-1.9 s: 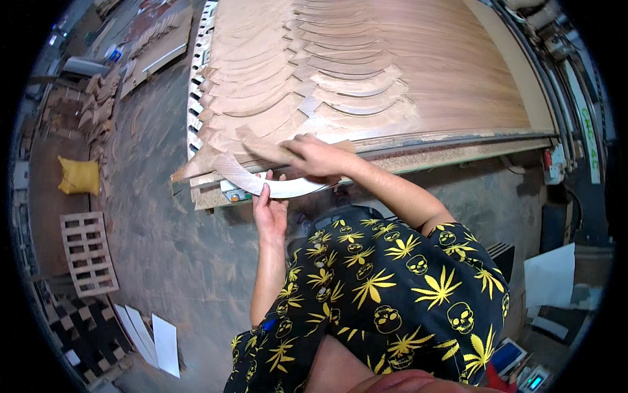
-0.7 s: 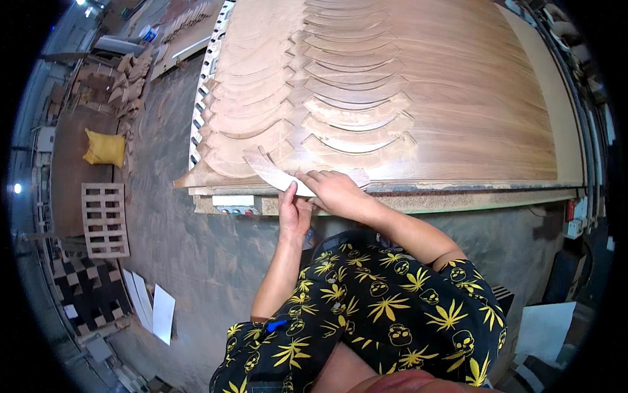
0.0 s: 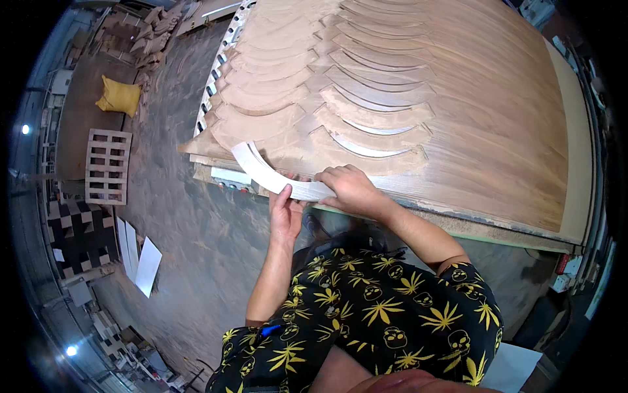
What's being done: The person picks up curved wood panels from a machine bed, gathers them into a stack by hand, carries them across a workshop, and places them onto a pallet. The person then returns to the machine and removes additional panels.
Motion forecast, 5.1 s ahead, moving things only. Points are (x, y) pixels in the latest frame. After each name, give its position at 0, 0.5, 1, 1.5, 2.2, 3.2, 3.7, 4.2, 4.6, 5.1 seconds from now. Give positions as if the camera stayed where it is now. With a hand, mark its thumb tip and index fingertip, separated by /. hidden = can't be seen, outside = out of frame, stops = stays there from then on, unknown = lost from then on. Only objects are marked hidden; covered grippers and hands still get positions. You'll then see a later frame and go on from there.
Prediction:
stack of curved wood panels: (278, 183) (273, 192) (283, 202) (281, 210) (281, 216) (281, 213) (287, 210) (302, 195) (302, 187) (302, 185)
curved wood panel: (378, 95) (378, 95) (378, 95) (377, 97) (373, 94) (373, 96) (368, 101) (352, 122) (306, 172) (302, 179)
left hand: (289, 187)/(280, 171) (281, 195)/(273, 180) (283, 199)/(274, 186) (280, 207)/(269, 195) (280, 213)/(268, 201) (280, 211)/(270, 198) (287, 206)/(279, 192) (301, 189)/(299, 178) (300, 184)/(308, 170) (299, 185)/(311, 168)
right hand: (327, 202)/(320, 180) (319, 210)/(306, 187) (322, 186)/(319, 158) (398, 100)/(394, 86) (391, 98)/(394, 81) (385, 104)/(386, 92) (384, 101)/(389, 90) (367, 136)/(369, 118) (330, 194)/(328, 166) (327, 201)/(318, 169)

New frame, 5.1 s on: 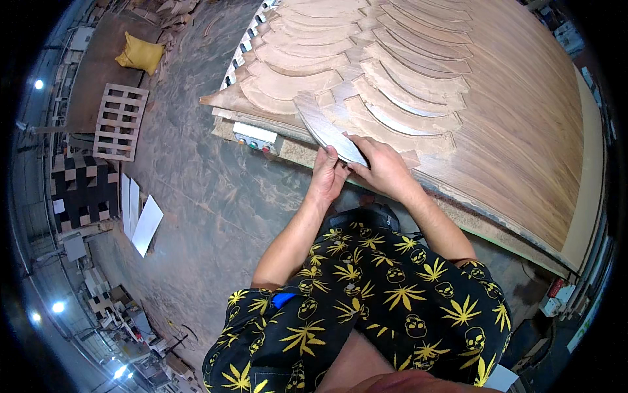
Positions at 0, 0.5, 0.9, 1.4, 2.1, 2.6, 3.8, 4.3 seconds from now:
stack of curved wood panels: (332, 147) (335, 138) (329, 137) (324, 137) (321, 158) (317, 162) (333, 155) (338, 151)
curved wood panel: (417, 65) (417, 65) (417, 65) (417, 65) (420, 60) (417, 58) (383, 98) (344, 144)
left hand: (330, 147)/(342, 134) (347, 146)/(345, 131) (336, 144)/(332, 123) (331, 141)/(327, 122) (320, 153)/(314, 137) (317, 157)/(310, 142) (323, 142)/(327, 136) (315, 147)/(338, 136)
right hand: (355, 167)/(352, 133) (352, 167)/(356, 132) (368, 173)/(366, 142) (368, 170)/(367, 143) (433, 70)/(433, 61) (434, 65)/(435, 57) (398, 116)/(402, 100) (360, 169)/(359, 141)

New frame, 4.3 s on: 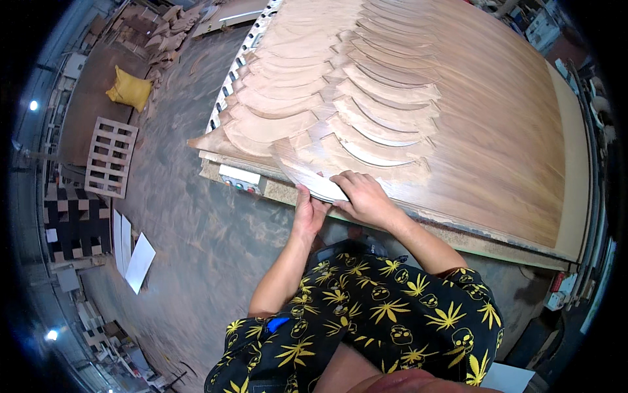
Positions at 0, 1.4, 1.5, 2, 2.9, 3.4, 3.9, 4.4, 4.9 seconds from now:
stack of curved wood panels: (318, 189) (294, 203) (294, 202) (292, 204) (309, 185) (314, 182) (310, 185) (295, 203) (292, 204)
curved wood panel: (391, 77) (387, 73) (387, 73) (384, 74) (318, 155) (317, 172) hidden hidden hidden
left hand: (297, 186)/(318, 174) (285, 198)/(287, 188) (286, 198)/(286, 188) (286, 198)/(288, 189) (300, 179)/(311, 169) (299, 178)/(314, 165) (299, 178)/(306, 166) (282, 197)/(286, 184) (278, 199)/(283, 186)
right hand: (339, 204)/(336, 178) (399, 86)/(399, 73) (398, 86)/(399, 72) (403, 87)/(400, 72) (339, 175)/(333, 151) (330, 194)/(321, 162) (350, 132)/(350, 118) (399, 71)/(402, 61) (402, 76)/(402, 61)

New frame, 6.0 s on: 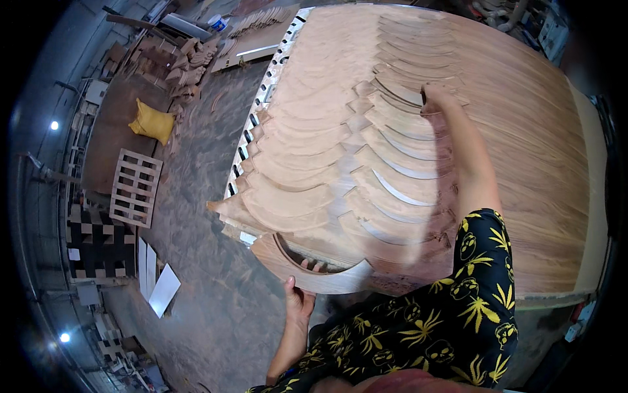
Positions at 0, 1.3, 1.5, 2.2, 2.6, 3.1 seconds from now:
stack of curved wood panels: (304, 280) (295, 282) (281, 288) (210, 304) (185, 273) (171, 214)
small bunch of curved wood panels: (410, 97) (382, 154) (346, 175) (200, 236) (155, 230) (138, 208)
left hand: (293, 278)/(298, 261) (278, 282)/(289, 265) (264, 289)/(272, 271) (197, 308)/(204, 295) (171, 274)/(180, 266) (160, 211)/(168, 207)
right hand: (426, 113)/(426, 96) (399, 147)/(384, 146) (369, 176)/(352, 165) (220, 236)/(214, 226) (169, 231)/(172, 223) (151, 208)/(151, 198)

